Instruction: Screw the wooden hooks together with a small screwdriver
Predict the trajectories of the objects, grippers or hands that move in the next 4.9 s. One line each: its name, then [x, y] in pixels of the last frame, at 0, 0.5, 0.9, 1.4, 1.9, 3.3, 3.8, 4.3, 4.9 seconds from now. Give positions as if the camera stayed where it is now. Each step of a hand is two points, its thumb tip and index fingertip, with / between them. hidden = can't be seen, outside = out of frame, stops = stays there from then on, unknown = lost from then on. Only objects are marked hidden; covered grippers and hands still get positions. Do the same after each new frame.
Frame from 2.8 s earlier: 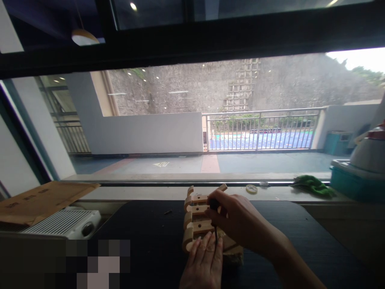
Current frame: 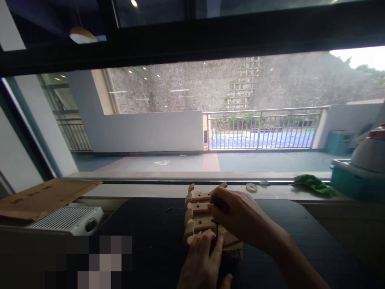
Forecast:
left hand: [223, 273]/[224, 240] [221, 273]/[222, 237] [218, 273]/[223, 237] [231, 278]/[224, 238] [229, 276]/[223, 238] [229, 278]/[224, 238] [229, 277]/[224, 236] [223, 274]/[224, 237] [221, 275]/[223, 237]
right hand: [212, 206]/[215, 209] [211, 202]/[215, 204] [212, 201]/[217, 203] [212, 205]/[214, 208] [214, 204]/[214, 206] [215, 201]/[215, 206] [215, 201]/[213, 201] [209, 204]/[211, 204] [211, 201]/[217, 205]

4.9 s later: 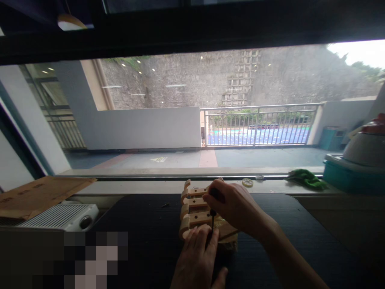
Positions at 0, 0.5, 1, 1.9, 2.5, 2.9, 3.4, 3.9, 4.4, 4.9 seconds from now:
right hand: [207, 195]/[212, 199] [206, 198]/[210, 201] [205, 202]/[209, 207] [203, 203]/[210, 205] [205, 200]/[210, 203] [204, 201]/[209, 208] [206, 192]/[211, 200] [204, 202]/[212, 206] [205, 199]/[211, 200] [204, 201]/[214, 203]

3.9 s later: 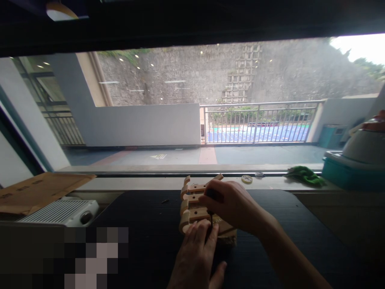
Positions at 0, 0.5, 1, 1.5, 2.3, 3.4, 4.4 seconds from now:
left hand: [215, 261]/[218, 227] [215, 260]/[219, 227] [215, 261]/[219, 227] [216, 261]/[219, 226] [215, 261]/[220, 226] [216, 259]/[220, 227] [224, 263]/[221, 229]
right hand: [203, 198]/[212, 202] [204, 195]/[210, 196] [203, 197]/[213, 199] [205, 195]/[211, 198] [206, 191]/[210, 195] [207, 191]/[211, 195] [208, 199]/[208, 200]

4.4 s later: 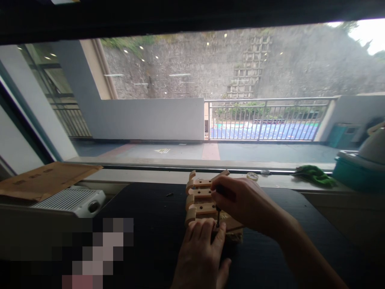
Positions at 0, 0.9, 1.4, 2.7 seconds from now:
right hand: [215, 194]/[215, 195] [216, 187]/[221, 191] stops

